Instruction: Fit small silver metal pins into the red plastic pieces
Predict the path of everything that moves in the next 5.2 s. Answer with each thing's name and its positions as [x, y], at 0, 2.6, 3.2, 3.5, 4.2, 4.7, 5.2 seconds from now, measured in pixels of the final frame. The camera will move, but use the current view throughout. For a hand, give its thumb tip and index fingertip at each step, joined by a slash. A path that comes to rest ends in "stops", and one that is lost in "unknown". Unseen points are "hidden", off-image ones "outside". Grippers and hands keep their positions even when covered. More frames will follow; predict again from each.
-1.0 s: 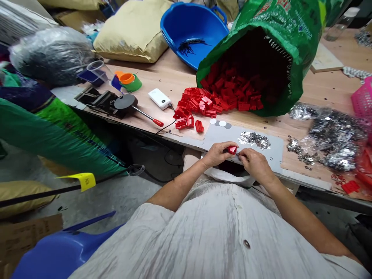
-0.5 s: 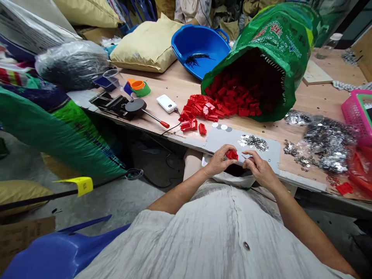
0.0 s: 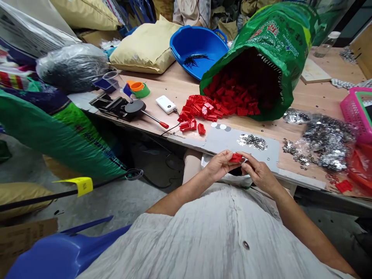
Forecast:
red plastic piece: [201, 129] [217, 138] [235, 154] [235, 158] [236, 162] stops
small yellow-handled screwdriver: hidden hidden [250, 152] [248, 154] [250, 160] stops
left hand: [234, 153]/[231, 157] [222, 142]/[219, 136] [234, 146]/[242, 144] [233, 144]/[246, 149] [238, 149]/[239, 157] stops

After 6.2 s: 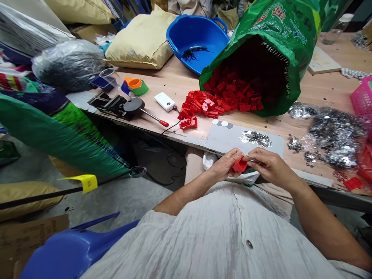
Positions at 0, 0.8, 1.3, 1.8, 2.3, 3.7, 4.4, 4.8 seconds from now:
red plastic piece: [240, 165] [242, 168] [246, 157] [246, 160] [244, 164] [227, 147] [233, 146] [236, 147]
small yellow-handled screwdriver: [255, 161] [257, 156] [265, 154] [262, 156] [259, 161] [250, 137] [257, 146] [254, 151]
left hand: [242, 151]/[240, 159] [247, 155]/[245, 161] [251, 166]/[251, 152] [251, 165]/[251, 156] [246, 168]/[249, 161] [229, 149]/[228, 140] [235, 148]/[234, 136] [239, 149]/[238, 136]
right hand: [250, 162]/[243, 161] [247, 162]/[251, 162] [252, 157]/[258, 157] [250, 159]/[256, 158] [250, 164]/[251, 161] [242, 141]/[240, 141] [247, 148]/[244, 145] [246, 151]/[242, 151]

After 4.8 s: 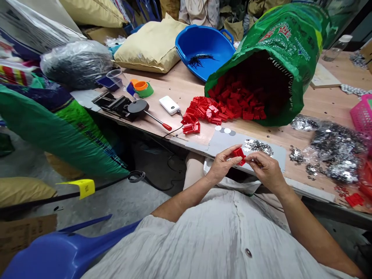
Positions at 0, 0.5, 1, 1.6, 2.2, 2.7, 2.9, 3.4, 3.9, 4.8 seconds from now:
small yellow-handled screwdriver: [257, 162] [256, 166] [262, 163] [249, 162] [247, 160] [247, 161] [248, 164] [252, 163] [248, 163] [246, 163]
left hand: [242, 159]/[241, 146] [244, 165]/[245, 151] [243, 163]/[243, 152] [239, 163]/[242, 154] [238, 161]/[241, 150] [236, 158]/[241, 148] [236, 158]/[241, 148] [238, 161]/[243, 150] [237, 162]/[241, 154] [238, 162]/[240, 155]
right hand: [249, 161]/[245, 161] [244, 168]/[243, 170] [249, 167]/[247, 166] [247, 164]/[243, 160] [243, 163]/[238, 157] [242, 163]/[237, 162] [244, 164]/[238, 163] [244, 165]/[241, 160] [247, 165]/[242, 160] [245, 163]/[239, 162]

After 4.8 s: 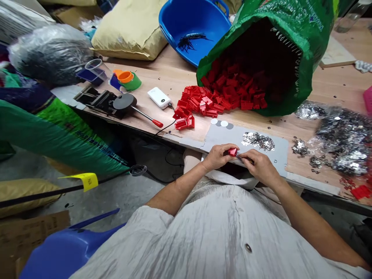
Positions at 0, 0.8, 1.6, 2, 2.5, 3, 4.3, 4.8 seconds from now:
red plastic piece: [232, 152] [232, 151] [236, 162] [237, 165] [237, 166] [227, 168] hidden hidden
red plastic piece: [181, 123] [181, 123] [181, 123] [181, 123] [181, 123] [181, 123] [178, 124] [195, 132]
small yellow-handled screwdriver: [245, 158] [243, 157] hidden hidden hidden [271, 160] [247, 143] [254, 142]
left hand: [236, 158]/[239, 150] [236, 158]/[239, 151] [235, 156]/[231, 161] [234, 156]/[238, 160] [235, 159]/[235, 163] [231, 167]/[227, 165] [186, 130]/[184, 124] [199, 134]/[197, 127]
right hand: [243, 159]/[237, 158] [242, 159]/[237, 159] [243, 169]/[237, 157] [246, 169]/[237, 159] [246, 168]/[238, 162] [264, 161]/[262, 158] [244, 144]/[244, 143] [250, 144]/[248, 143]

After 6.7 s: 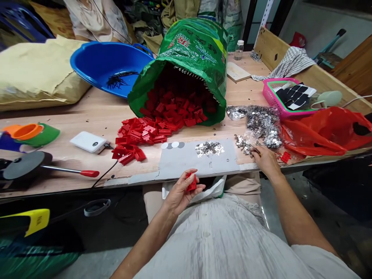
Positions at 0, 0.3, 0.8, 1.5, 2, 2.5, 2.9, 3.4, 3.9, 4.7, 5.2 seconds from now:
red plastic piece: [191, 183] [195, 181] [198, 182] [197, 179] [196, 184] [194, 186] [196, 187] [200, 190] [201, 188] [199, 190] [184, 181]
small yellow-handled screwdriver: hidden hidden hidden [252, 157] [217, 177] [214, 177] [217, 175] [216, 175] [219, 173] [214, 176] [216, 158]
left hand: [195, 176]/[195, 171] [194, 176]/[196, 167] [198, 180]/[196, 174] [204, 184]/[198, 172] [206, 185]/[203, 175] [205, 187]/[201, 176] [207, 188]/[204, 178] [209, 191]/[207, 181] [210, 189]/[206, 179] [209, 195]/[203, 184] [193, 184]/[187, 175]
right hand: [254, 151]/[251, 150] [254, 152]/[252, 150] [252, 154]/[250, 152] [242, 159]/[242, 158] [210, 179]/[207, 180] [210, 180]/[204, 178] [210, 180]/[210, 179] [207, 183]/[214, 180] [210, 180]/[215, 177] [207, 185]/[210, 179] [209, 161]/[211, 160]

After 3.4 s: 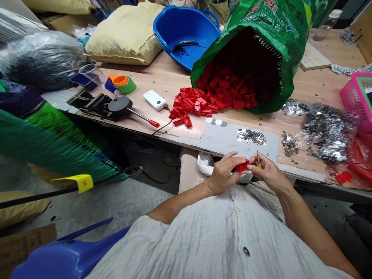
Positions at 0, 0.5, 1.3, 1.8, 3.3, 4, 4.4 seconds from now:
red plastic piece: [242, 167] [242, 165] [240, 167] [230, 154] [234, 156] [233, 153] [234, 153]
small yellow-handled screwdriver: [258, 160] [260, 160] [254, 161] [258, 146] [250, 152] stops
left hand: [247, 171]/[249, 162] [248, 171]/[247, 160] [246, 175]/[243, 163] [234, 160]/[229, 150] [242, 161]/[239, 150] [241, 161]/[238, 146] [241, 160]/[237, 146]
right hand: [247, 164]/[252, 165] [250, 163]/[253, 163] [246, 166]/[247, 163] [250, 146]/[250, 146] [240, 154]/[240, 154] [241, 154]/[242, 153] [242, 155]/[244, 155]

